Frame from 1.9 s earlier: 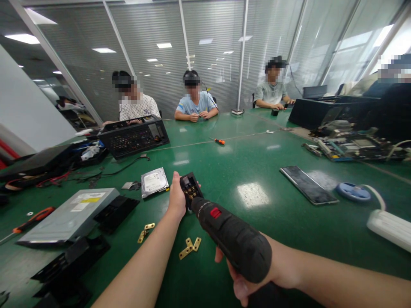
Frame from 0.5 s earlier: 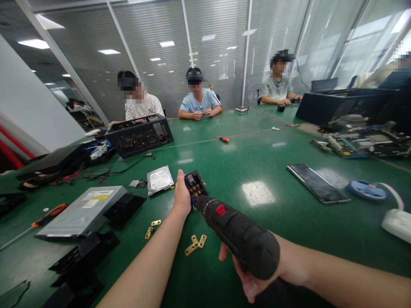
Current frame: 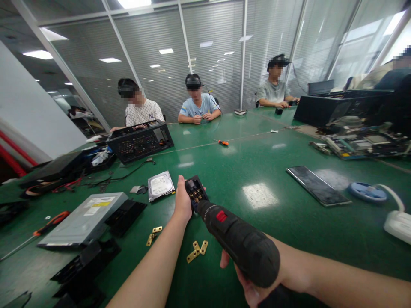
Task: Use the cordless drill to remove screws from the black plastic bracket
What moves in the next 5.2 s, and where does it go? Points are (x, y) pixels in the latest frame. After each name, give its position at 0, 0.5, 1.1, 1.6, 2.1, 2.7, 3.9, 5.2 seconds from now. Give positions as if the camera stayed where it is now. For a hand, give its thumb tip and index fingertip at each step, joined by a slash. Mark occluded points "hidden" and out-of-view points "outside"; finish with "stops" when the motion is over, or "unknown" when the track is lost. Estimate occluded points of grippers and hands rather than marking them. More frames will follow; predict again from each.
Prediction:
right hand: outside/(230, 277) outside/(232, 272) outside/(230, 272) outside/(232, 269) outside/(231, 268) outside/(232, 272) outside/(226, 268) outside/(230, 271)

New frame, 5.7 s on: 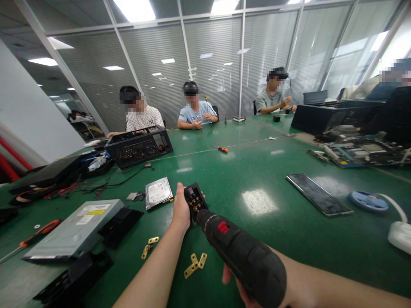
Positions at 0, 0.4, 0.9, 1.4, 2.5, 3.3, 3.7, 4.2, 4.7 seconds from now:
right hand: outside/(232, 294) outside/(234, 290) outside/(240, 289) outside/(234, 293) outside/(227, 289) outside/(227, 285) outside/(220, 280) outside/(226, 286) outside/(226, 288)

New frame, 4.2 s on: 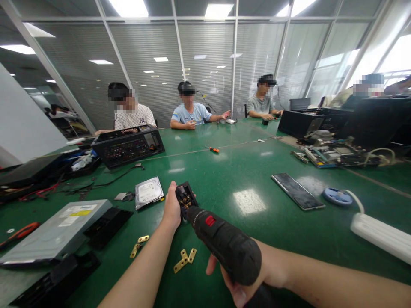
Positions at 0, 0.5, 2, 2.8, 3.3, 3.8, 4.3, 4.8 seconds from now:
right hand: outside/(213, 276) outside/(213, 279) outside/(224, 284) outside/(218, 278) outside/(224, 282) outside/(220, 280) outside/(219, 281) outside/(224, 283)

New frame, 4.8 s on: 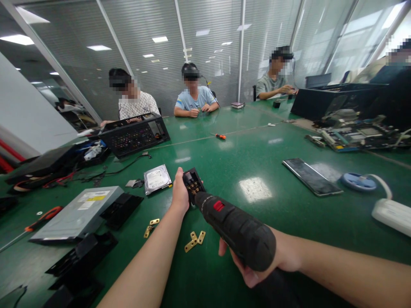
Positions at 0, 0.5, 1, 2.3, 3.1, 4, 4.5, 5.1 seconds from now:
right hand: outside/(233, 263) outside/(231, 260) outside/(234, 254) (257, 307)/(232, 263) (261, 305)/(234, 262) outside/(230, 263) outside/(228, 262) outside/(228, 262)

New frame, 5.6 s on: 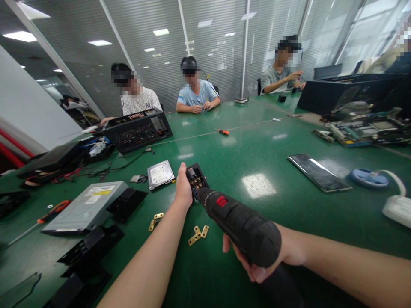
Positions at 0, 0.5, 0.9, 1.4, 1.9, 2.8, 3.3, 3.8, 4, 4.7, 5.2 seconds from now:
black cordless drill: (240, 226) (237, 226) (238, 227) (238, 227) (238, 227) (240, 229) (238, 233) stops
right hand: (266, 306)/(235, 258) outside/(230, 255) outside/(229, 255) outside/(230, 257) outside/(232, 257) outside/(233, 258) outside/(230, 257) outside/(231, 258) outside/(233, 259) outside/(235, 266) outside/(233, 262)

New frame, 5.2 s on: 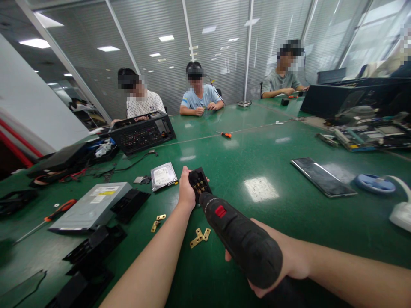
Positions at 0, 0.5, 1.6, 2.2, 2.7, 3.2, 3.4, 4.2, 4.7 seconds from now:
black cordless drill: (241, 239) (242, 243) (240, 241) (239, 241) (240, 242) (240, 243) (238, 244) (252, 219) (250, 221)
right hand: outside/(235, 266) outside/(236, 274) outside/(239, 270) outside/(235, 270) outside/(237, 271) outside/(238, 275) outside/(229, 262) (250, 263)/(232, 232) (245, 252)/(238, 229)

